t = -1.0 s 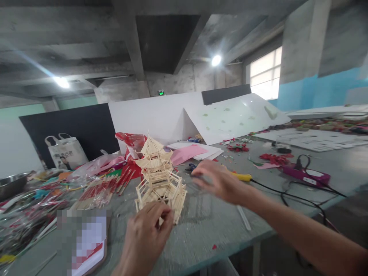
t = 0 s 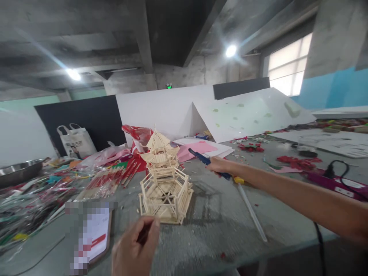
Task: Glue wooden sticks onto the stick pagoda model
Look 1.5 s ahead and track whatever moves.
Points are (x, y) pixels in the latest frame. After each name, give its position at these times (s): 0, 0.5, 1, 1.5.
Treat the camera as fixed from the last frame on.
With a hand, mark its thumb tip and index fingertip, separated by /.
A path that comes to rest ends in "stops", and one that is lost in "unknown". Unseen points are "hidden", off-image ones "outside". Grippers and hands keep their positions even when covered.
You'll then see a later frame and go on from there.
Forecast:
blue-handled cutting pliers: (209, 163) (259, 245) (246, 234) (241, 230)
short wooden stick: (198, 206) (208, 207) (211, 203) (208, 201)
right hand: (208, 171)/(211, 174) outside outside/(271, 267) (268, 268)/(259, 259)

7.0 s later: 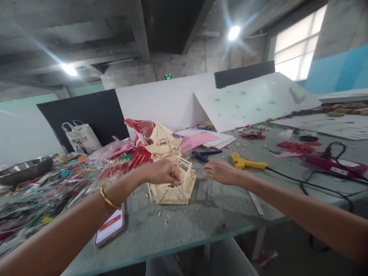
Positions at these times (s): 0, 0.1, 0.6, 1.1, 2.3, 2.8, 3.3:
blue-handled cutting pliers: (203, 156) (203, 156) (203, 156) (203, 156) (203, 156) (205, 157) (223, 159)
short wooden stick: hidden hidden hidden hidden hidden (190, 223) (182, 218)
left hand: (179, 186)/(180, 187) (176, 187)/(179, 188) (172, 187)/(175, 188) (172, 186)/(175, 189) (173, 188)/(176, 191) (185, 227)/(195, 226) (178, 227)/(182, 228)
right hand: (204, 173)/(206, 171) (205, 177)/(206, 174) (203, 181)/(204, 179) (192, 185)/(189, 181) (204, 158)/(210, 156) (206, 164)/(208, 157) (226, 165)/(227, 169)

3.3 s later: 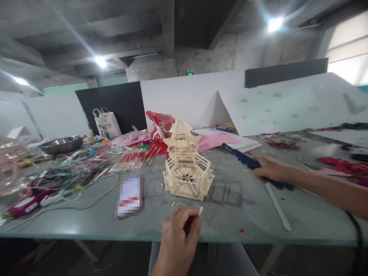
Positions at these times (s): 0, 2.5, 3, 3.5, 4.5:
blue-handled cutting pliers: (251, 163) (245, 214) (246, 213) (242, 201) (253, 135)
short wooden stick: (201, 212) hidden hidden (214, 193) hidden
right hand: (251, 170)/(252, 174) (256, 240)/(244, 226) (255, 238)/(244, 225) (245, 223)/(249, 219) (227, 125)/(235, 143)

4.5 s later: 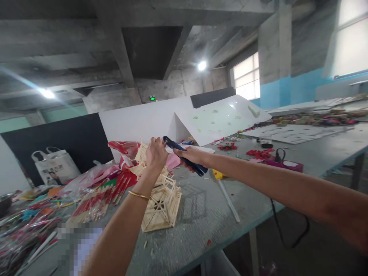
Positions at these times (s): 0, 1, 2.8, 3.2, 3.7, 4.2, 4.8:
blue-handled cutting pliers: (185, 156) (181, 158) (187, 163) (186, 160) (185, 160) (183, 166) (182, 173)
right hand: (172, 149)/(182, 161) (169, 156)/(182, 165) (179, 168)/(189, 173) (178, 155)/(185, 169) (178, 158)/(185, 169) unknown

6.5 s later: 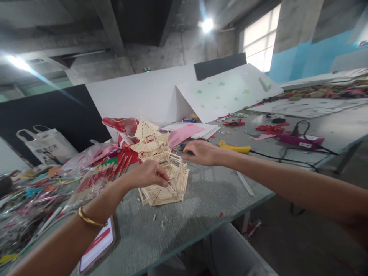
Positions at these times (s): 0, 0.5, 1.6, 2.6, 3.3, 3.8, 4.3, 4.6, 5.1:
short wooden stick: (171, 185) (172, 182) (181, 174) (180, 175) hidden hidden hidden hidden (178, 178)
left hand: (169, 187)/(169, 186) (168, 187)/(169, 186) (179, 178)/(179, 182) (177, 180)/(177, 186) (179, 182)/(180, 185) (180, 184)/(180, 187) (180, 183)/(178, 187) (180, 183)/(178, 187) (177, 184)/(177, 187)
right hand: (183, 159)/(187, 158) (177, 184)/(172, 174) (187, 182)/(184, 178) (188, 183)/(181, 177) (205, 173)/(197, 166) (224, 161)/(219, 157) (228, 167)/(223, 162) (223, 170)/(217, 164) (185, 180)/(180, 179)

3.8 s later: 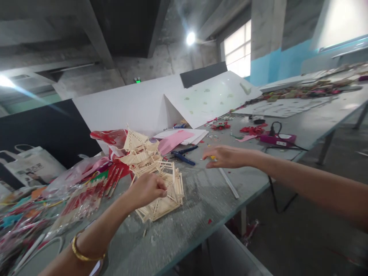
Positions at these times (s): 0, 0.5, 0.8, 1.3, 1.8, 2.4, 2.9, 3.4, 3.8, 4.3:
short wooden stick: hidden hidden hidden (164, 189) (161, 186) (160, 186) (159, 187) (114, 195) (119, 197) (119, 202)
left hand: (165, 195)/(166, 197) (165, 193)/(164, 198) (165, 194)/(164, 198) (162, 195)/(163, 197) (159, 196)/(160, 198) (158, 196)/(160, 198) (157, 198)/(160, 198) (120, 189)/(119, 193) (125, 189)/(124, 193) (128, 192)/(125, 198)
right hand: (206, 167)/(203, 163) (211, 172)/(207, 167) (206, 176)/(201, 170) (170, 190)/(166, 189) (168, 189)/(167, 191) (168, 191)/(166, 192) (168, 194)/(162, 192) (186, 182)/(186, 179) (183, 178)/(180, 176) unknown

